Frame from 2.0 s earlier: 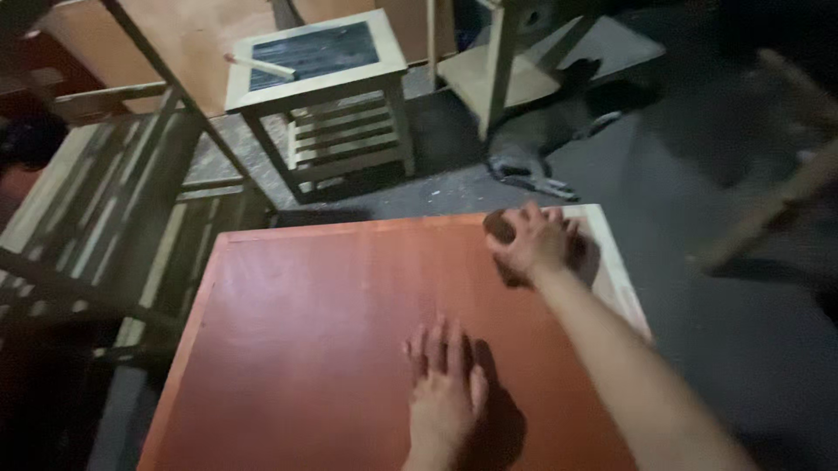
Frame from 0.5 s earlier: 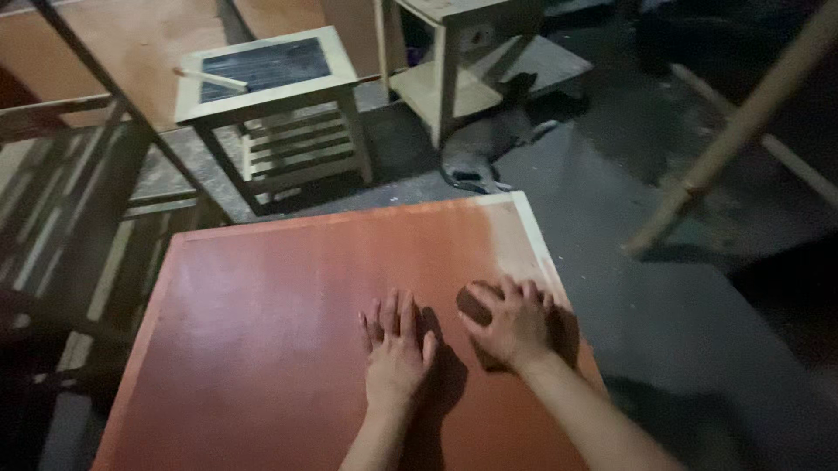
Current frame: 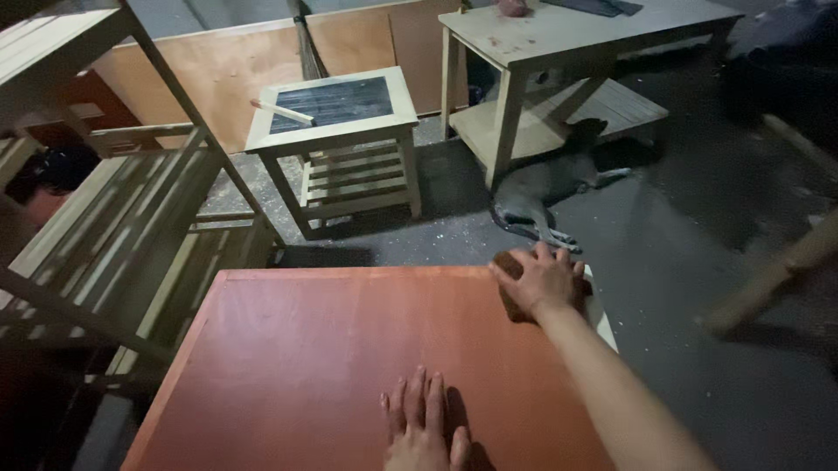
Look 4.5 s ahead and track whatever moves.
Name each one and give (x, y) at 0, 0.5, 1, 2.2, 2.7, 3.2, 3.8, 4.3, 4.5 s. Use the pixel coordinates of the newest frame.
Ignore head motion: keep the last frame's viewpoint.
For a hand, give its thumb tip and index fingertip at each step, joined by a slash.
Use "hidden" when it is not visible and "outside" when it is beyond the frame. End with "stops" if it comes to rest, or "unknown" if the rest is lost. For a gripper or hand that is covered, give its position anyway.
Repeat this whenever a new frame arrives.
brown staining rag: (526, 283) (532, 318) outside (547, 273) (597, 422) outside (595, 273) (602, 300) (633, 375)
left hand: (460, 431)/(433, 370) (457, 415)/(432, 365) (465, 396)/(441, 354) (457, 425)/(429, 373) (462, 398)/(437, 357) (464, 402)/(437, 356) (462, 439)/(436, 383) (457, 421)/(434, 373) (462, 406)/(439, 359)
right hand: (495, 272)/(514, 255) (498, 309)/(517, 287) outside/(561, 440) (515, 266)/(541, 248) (554, 427)/(580, 384) outside/(608, 460) (562, 259)/(598, 246) (573, 302)/(593, 269) (602, 376)/(622, 336)

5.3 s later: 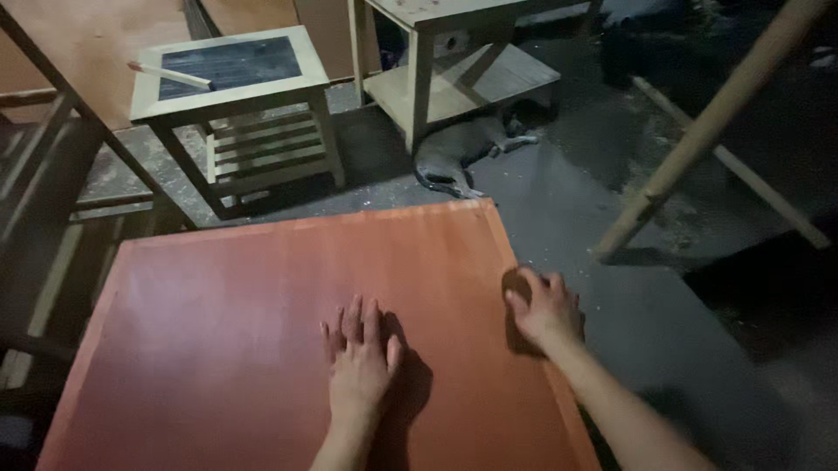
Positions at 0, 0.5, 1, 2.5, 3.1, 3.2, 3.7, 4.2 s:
brown staining rag: (532, 309) (501, 213) (516, 265) (494, 209) (480, 276) (474, 279) (494, 307) (516, 326)
left hand: (394, 339)/(369, 301) (393, 361)/(367, 320) (389, 343)/(365, 302) (390, 361)/(368, 318) (390, 343)/(366, 304) (390, 340)/(366, 302) (391, 331)/(369, 298) (395, 341)/(375, 305)
right hand: (512, 298)/(526, 273) (483, 200)/(489, 181) (496, 260)/(520, 233) (483, 211)/(502, 191) (482, 267)/(495, 230) (482, 298)/(493, 267) (464, 361)/(456, 311) (476, 345)/(507, 287)

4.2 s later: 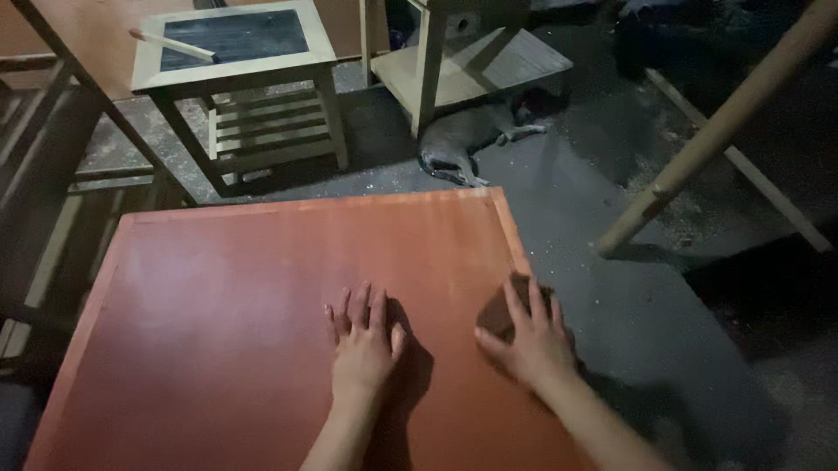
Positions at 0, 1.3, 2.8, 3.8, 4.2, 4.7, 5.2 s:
brown staining rag: (519, 319) (536, 342) (482, 200) (490, 332) (456, 222) (449, 199) (464, 274)
left hand: (397, 328)/(378, 291) (390, 316)/(371, 281) (389, 340)/(370, 299) (399, 324)/(373, 285) (396, 343)/(372, 303) (391, 345)/(370, 305) (393, 318)/(370, 286)
right hand: (477, 336)/(512, 279) (507, 371)/(544, 314) (461, 208)/(476, 189) (451, 352)/(476, 290) (421, 236)/(440, 191) (411, 191)/(433, 178) (441, 299)/(447, 263)

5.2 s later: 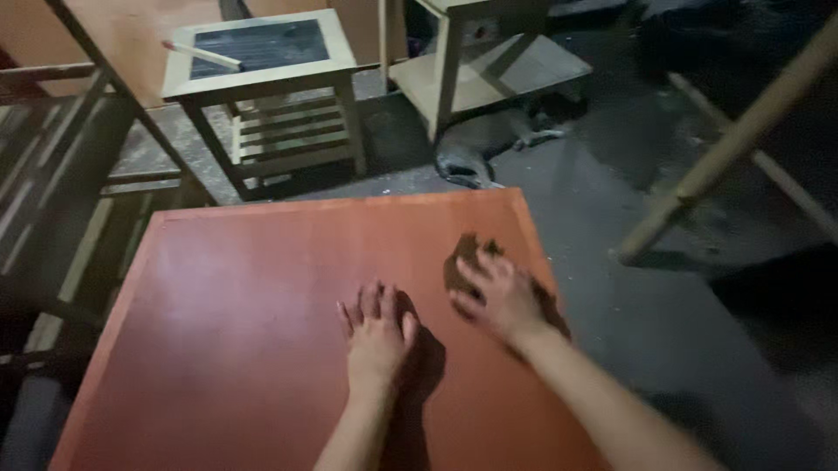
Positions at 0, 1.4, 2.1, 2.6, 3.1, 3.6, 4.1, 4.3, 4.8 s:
brown staining rag: (479, 275) (478, 198) (495, 287) (545, 438) (524, 280) (508, 199) (523, 238) (534, 285) (576, 410)
left hand: (408, 317)/(386, 285) (411, 347)/(390, 304) (410, 320)/(390, 288) (413, 306)/(393, 275) (411, 329)/(391, 293) (406, 342)/(388, 304) (405, 328)/(387, 293) (399, 319)/(383, 283) (417, 359)/(397, 318)
right hand: (456, 299)/(462, 263) (440, 193)/(460, 179) (471, 307)/(473, 277) outside/(522, 410) (491, 291)/(513, 244) (480, 191)/(505, 178) (502, 250)/(531, 219) (514, 299)/(544, 267) (549, 429)/(585, 383)

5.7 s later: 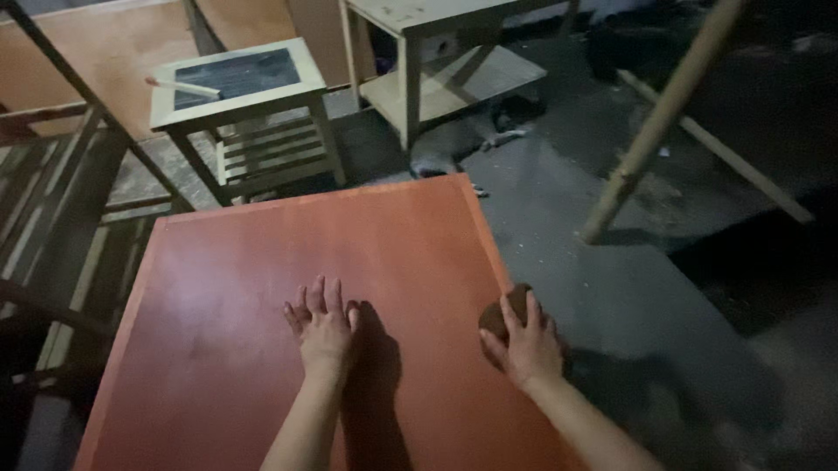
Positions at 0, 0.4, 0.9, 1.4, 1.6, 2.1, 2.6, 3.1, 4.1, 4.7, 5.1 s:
brown staining rag: (511, 319) (476, 244) (451, 198) (451, 229) (460, 265) (474, 371) (456, 392) (415, 264) (413, 234) (422, 242) (425, 202)
left hand: (353, 310)/(330, 280) (321, 284)/(299, 260) (313, 294)/(291, 269) (327, 279)/(308, 255) (346, 288)/(326, 261) (345, 332)/(324, 302) (337, 340)/(313, 308) (312, 299)/(293, 271) (298, 306)/(273, 283) (264, 296)/(240, 272) (259, 292)/(234, 272)
right hand: (483, 335)/(508, 296) (447, 249)/(467, 222) (420, 196)/(442, 177) (429, 248)/(441, 226) (439, 289)/(451, 263) (456, 407)/(462, 368) (431, 442)/(439, 380) (394, 294)/(404, 256) (392, 250)/(404, 231) (395, 261)/(412, 227) (396, 203)/(416, 189)

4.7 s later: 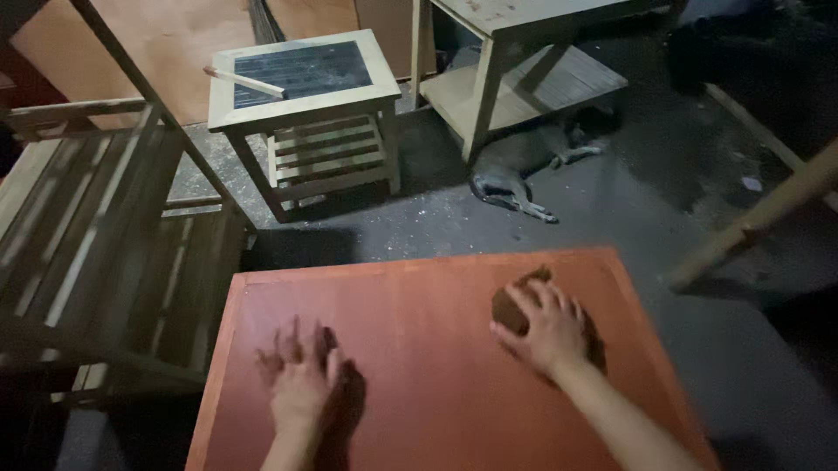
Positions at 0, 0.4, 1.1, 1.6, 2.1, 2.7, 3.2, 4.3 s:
brown staining rag: (526, 309) (523, 251) (545, 470) (490, 292) (495, 287) outside (484, 270) (467, 410)
left hand: (337, 355)/(310, 321) (333, 352)/(305, 324) (354, 338)/(329, 311) (355, 352)/(329, 323) (354, 341)/(325, 313) (366, 341)/(343, 311) (364, 356)/(340, 322) (242, 358)/(243, 351)
right hand: (494, 329)/(512, 286) (489, 249)/(510, 232) outside/(514, 463) (457, 302)/(478, 266) (466, 298)/(485, 271) outside/(539, 441) (450, 276)/(470, 245) (428, 436)/(444, 386)

